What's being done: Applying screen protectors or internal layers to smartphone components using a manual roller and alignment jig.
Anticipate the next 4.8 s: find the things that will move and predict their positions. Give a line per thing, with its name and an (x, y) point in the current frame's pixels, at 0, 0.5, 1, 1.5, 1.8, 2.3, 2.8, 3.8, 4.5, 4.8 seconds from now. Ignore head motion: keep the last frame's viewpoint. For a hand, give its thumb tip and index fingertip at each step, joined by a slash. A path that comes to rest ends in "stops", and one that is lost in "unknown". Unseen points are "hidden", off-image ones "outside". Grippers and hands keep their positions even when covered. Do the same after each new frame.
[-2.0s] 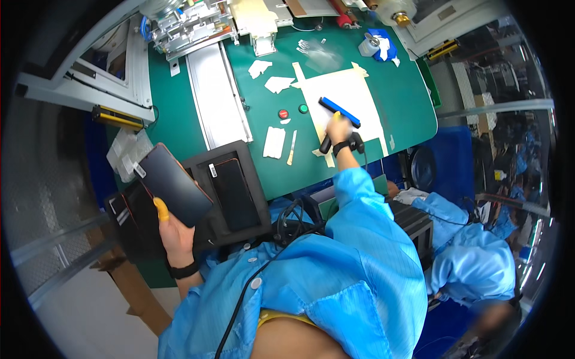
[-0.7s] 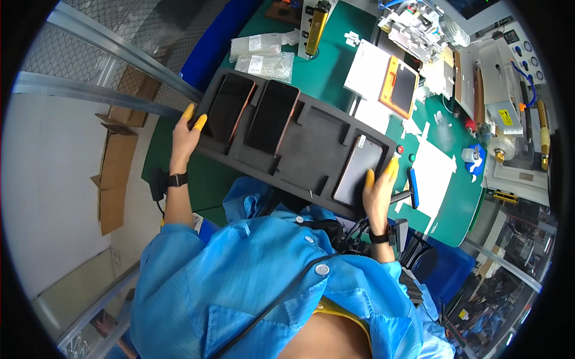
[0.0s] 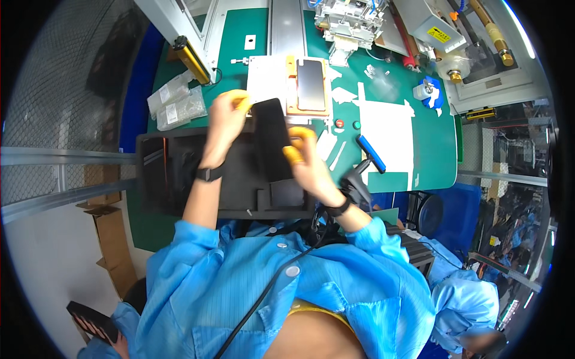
blue roller with black handle: (369, 155) (369, 155) (369, 155) (369, 155) (367, 152) (328, 56) (323, 56) (376, 146) stops
black phone with orange rim: (273, 140) (335, 95) (327, 83) (313, 84) (311, 83) (311, 83) (311, 83) hidden hidden hidden
black phone with orange rim: (311, 85) (311, 85) (306, 79) (267, 94) (292, 159) (295, 178) (293, 178) (306, 180) (313, 180) (316, 179)
thin scraper knife: (338, 155) (338, 155) (338, 155) (338, 155) (338, 155) (338, 155) (338, 155) (338, 155) (344, 178) (321, 202)
left hand: (247, 101)/(247, 94) (299, 92)/(293, 92) (299, 93)/(289, 92) (242, 117)/(244, 103) (282, 181)/(274, 161) (290, 200)/(282, 180) (293, 203)/(285, 182) (296, 203)/(278, 172) (290, 197)/(283, 172) (310, 204)/(312, 197)
right hand: (288, 149)/(294, 131) (338, 102)/(344, 94) (336, 93)/(341, 84) (319, 96)/(326, 90) (363, 154)/(370, 167) (326, 58)/(327, 73) (320, 58)/(319, 73) (373, 144)/(373, 152) (346, 198)/(343, 177) (327, 224)/(318, 206)

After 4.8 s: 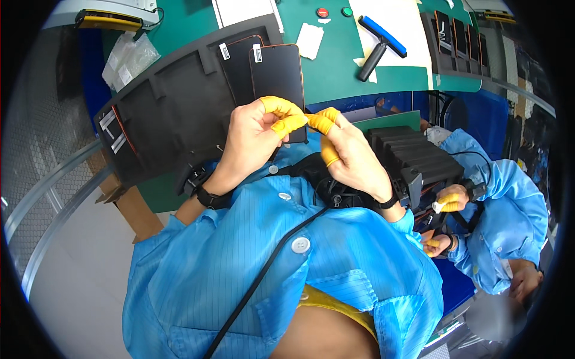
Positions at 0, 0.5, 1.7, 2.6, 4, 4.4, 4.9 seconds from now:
thin scraper knife: (310, 117) (315, 104) (317, 88) (320, 97) (310, 98) (311, 94) (310, 89)
left hand: (298, 121)/(299, 112) (270, 96)/(272, 88) (292, 109)/(301, 89) (289, 108)/(302, 89) (284, 114)/(297, 95) (284, 114)/(300, 92) (283, 114)/(301, 90)
right hand: (327, 145)/(310, 122) (321, 116)/(320, 106) (323, 105)/(320, 89) (318, 100)/(314, 89) (317, 106)/(317, 91) stops

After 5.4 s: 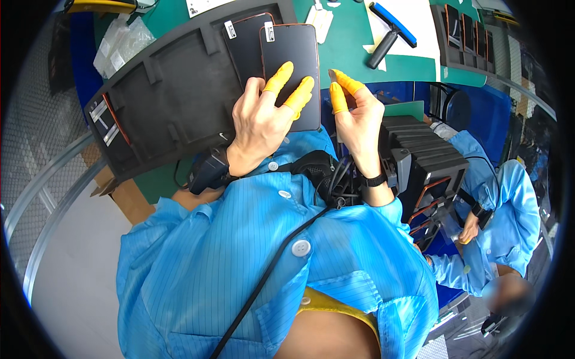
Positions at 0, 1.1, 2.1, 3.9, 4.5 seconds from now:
black phone with orange rim: (291, 75) (288, 76) (292, 73) (160, 127) (161, 130)
thin scraper knife: (334, 81) (324, 83) (324, 82) (342, 56) (342, 56)
left hand: (291, 104)/(310, 83) (299, 100)/(307, 81) (293, 100)/(311, 79) (251, 107)/(211, 78) (216, 118)/(203, 106)
right hand: (335, 89)/(337, 75) (327, 93)/(327, 77) (327, 92)/(328, 78) outside (121, 129)/(125, 117)

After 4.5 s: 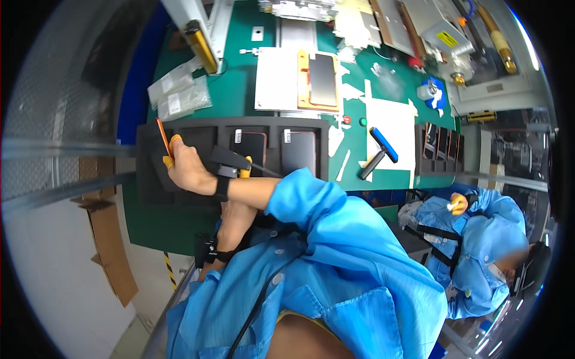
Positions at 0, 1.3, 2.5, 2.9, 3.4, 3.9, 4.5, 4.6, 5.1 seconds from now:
blue roller with black handle: (383, 147) (374, 140) (336, 64) (373, 119) (393, 140) (394, 139) (374, 157) (372, 154) (377, 152)
black phone with orange rim: (323, 79) (251, 120) (246, 146) (257, 137) (283, 125) (213, 151) (204, 163) (197, 160) (197, 160)
black phone with orange rim: (164, 141) (324, 78) stops
left hand: (254, 186)/(248, 172) (236, 131)/(230, 119) (241, 155)/(230, 140) (251, 146)/(238, 131) (264, 123)/(265, 115) (195, 148)/(191, 137) (217, 131)/(205, 116) (244, 107)/(239, 99) (299, 84)/(292, 79)
right hand: (168, 156)/(177, 149) (373, 131)/(377, 138) (332, 69)/(335, 82) (371, 128)/(372, 132) (388, 139)/(386, 146) (389, 141)/(386, 147) (365, 156)/(365, 160) (364, 154)/(363, 158) (369, 152)/(366, 155)

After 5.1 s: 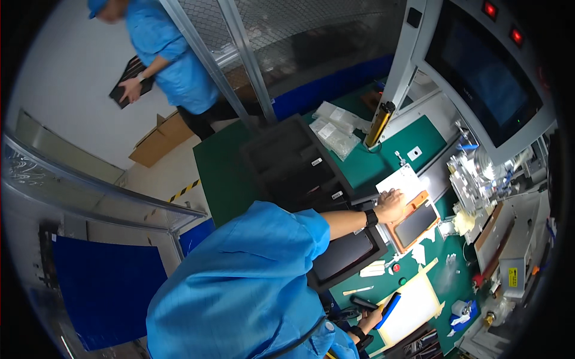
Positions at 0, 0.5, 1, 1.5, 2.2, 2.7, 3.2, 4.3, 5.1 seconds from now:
black foam tray: (415, 346) (415, 346) (415, 346) (415, 346) (415, 346) (420, 354) (407, 343) (339, 215) (309, 199)
black phone with orange rim: (416, 225) (416, 225) (416, 213) (365, 193) (290, 147) (290, 147) (290, 147) hidden hidden
black phone with orange rim: (424, 339) (424, 339) (424, 339) (424, 339) (424, 339) (421, 340) (418, 322) (392, 269) (373, 247)
black phone with orange rim: (429, 350) (429, 350) (429, 350) (429, 350) (429, 350) (427, 353) (418, 342) (373, 225) (332, 197)
black phone with orange rim: (433, 358) (433, 358) (433, 358) (433, 358) (433, 358) outside outside (347, 188) (311, 161)
black phone with orange rim: outside outside outside outside outside outside outside (322, 147) (291, 129)
left hand: (401, 210)/(400, 203) (405, 215)/(403, 206) (409, 210)/(409, 202) (348, 188)/(351, 180) (271, 146)/(274, 133) (387, 265)/(395, 261) (387, 297)/(387, 298) (276, 120)/(286, 116) (266, 119)/(275, 112)
right hand: (382, 304)/(378, 304) (376, 304)/(373, 304) (376, 305)/(379, 315) (380, 284)/(386, 286) (369, 277)/(373, 278) (396, 334)/(402, 337) (386, 311)/(389, 311) (385, 284)/(387, 289) (367, 256)/(377, 258)

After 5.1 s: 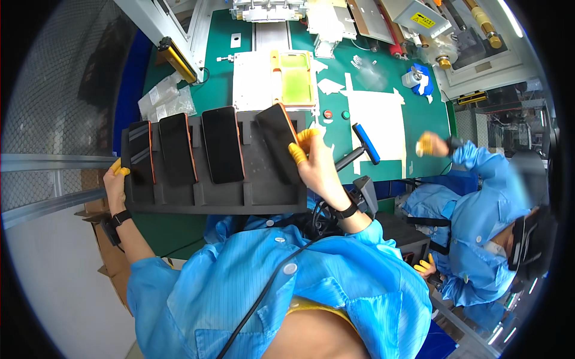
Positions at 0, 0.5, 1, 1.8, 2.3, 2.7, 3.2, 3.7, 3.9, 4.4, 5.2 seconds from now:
blue roller with black handle: (364, 145) (364, 145) (363, 143) (309, 70) (308, 78) (306, 51) (307, 90) (209, 135) (213, 136) (218, 135) (264, 107)
black phone with orange rim: (281, 142) (297, 75) (293, 72) stops
black phone with orange rim: (178, 148) (178, 132) stops
left hand: (124, 171)/(123, 159) (179, 158)/(167, 140) (276, 156)/(278, 135) (283, 182)/(284, 168) (280, 184)/(281, 172) (280, 179)/(283, 166) (316, 180)/(310, 152) (276, 179)/(271, 173) (279, 181)/(273, 176) (282, 180)/(277, 175) (314, 169)/(308, 162)
right hand: (295, 144)/(304, 135) (306, 78)/(315, 69) (365, 152)/(368, 159) (308, 76)/(313, 84) (306, 84)/(311, 90) (300, 53)/(305, 72) (310, 108)/(314, 111) (295, 101)/(301, 102) (289, 102)/(296, 103) (286, 101)/(293, 101) (279, 116)/(268, 125)

